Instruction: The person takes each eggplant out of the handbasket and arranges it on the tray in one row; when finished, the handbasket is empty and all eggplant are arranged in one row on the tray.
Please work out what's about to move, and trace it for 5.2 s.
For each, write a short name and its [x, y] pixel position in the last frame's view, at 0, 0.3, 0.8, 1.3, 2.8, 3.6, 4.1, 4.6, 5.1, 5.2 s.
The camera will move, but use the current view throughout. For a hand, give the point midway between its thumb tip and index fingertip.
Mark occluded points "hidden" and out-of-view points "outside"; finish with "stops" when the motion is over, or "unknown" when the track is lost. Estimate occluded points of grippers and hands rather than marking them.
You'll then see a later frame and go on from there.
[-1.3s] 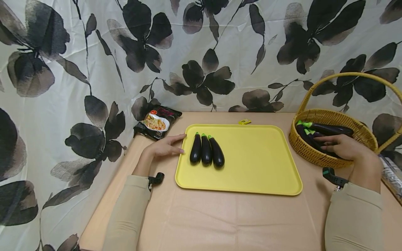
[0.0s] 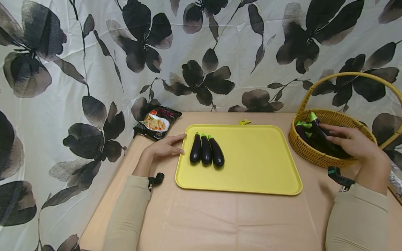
dark purple eggplant with green stem: [322, 133] [322, 127] [314, 123] [297, 120] [251, 132] [238, 143] [234, 148] [231, 149] stops
right hand: [326, 130] [322, 121] [312, 119] [296, 119] [247, 129] [232, 143] [228, 147] [226, 149] stops

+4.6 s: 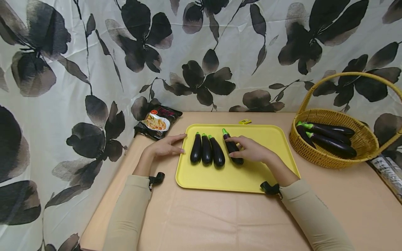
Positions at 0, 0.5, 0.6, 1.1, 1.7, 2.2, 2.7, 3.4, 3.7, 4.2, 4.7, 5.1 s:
right hand: [227, 148] [226, 149] [226, 149] [225, 149] [224, 148] [225, 144] [248, 129] [275, 121] [284, 119] [301, 123] [315, 126] [320, 132]

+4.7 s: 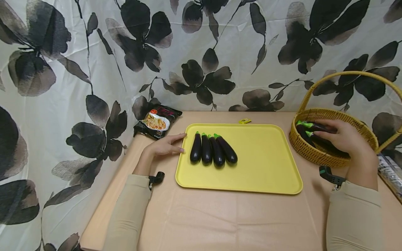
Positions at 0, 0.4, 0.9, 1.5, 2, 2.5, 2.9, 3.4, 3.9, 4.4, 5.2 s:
dark purple eggplant with green stem: [330, 145] [330, 145] [329, 145] [328, 145] [327, 143] [329, 134] [323, 129] [305, 126] [289, 120] [271, 125] [247, 143]
right hand: [315, 126] [320, 132] [324, 137] [326, 140] [327, 138] [329, 126] [320, 121] [304, 117] [287, 113] [267, 116] [240, 136]

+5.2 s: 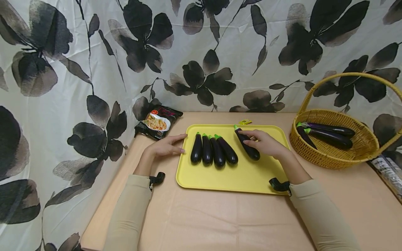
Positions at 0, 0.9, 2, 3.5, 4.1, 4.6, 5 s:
dark purple eggplant with green stem: [247, 144] [241, 148] stops
right hand: [241, 136] [233, 142] [232, 142] [282, 113] [301, 117] [308, 122] [307, 125]

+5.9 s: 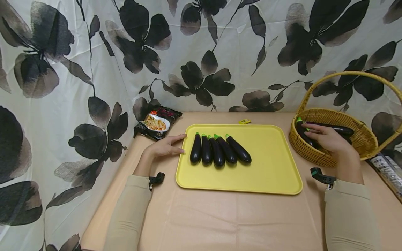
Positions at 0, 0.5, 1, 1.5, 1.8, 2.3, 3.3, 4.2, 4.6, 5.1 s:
dark purple eggplant with green stem: [306, 134] [310, 132] [311, 129] [304, 126] [298, 123] [283, 128] [260, 138] [252, 145] stops
right hand: [305, 128] [309, 124] [309, 121] [302, 119] [298, 117] [281, 122] [256, 136] [247, 145] stops

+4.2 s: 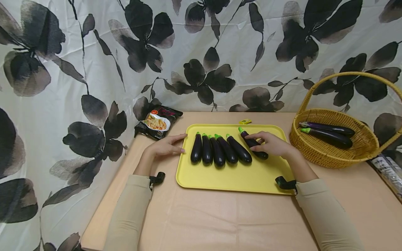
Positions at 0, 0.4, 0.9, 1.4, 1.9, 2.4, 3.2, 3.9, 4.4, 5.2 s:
dark purple eggplant with green stem: [330, 138] [330, 138] [330, 138] [330, 138] [330, 138] [330, 138] [330, 138] [327, 140] [326, 130] [309, 119]
right hand: [248, 144] [247, 144] [246, 145] [246, 144] [250, 135] [269, 120] [313, 127] [321, 134] [319, 126] [302, 115]

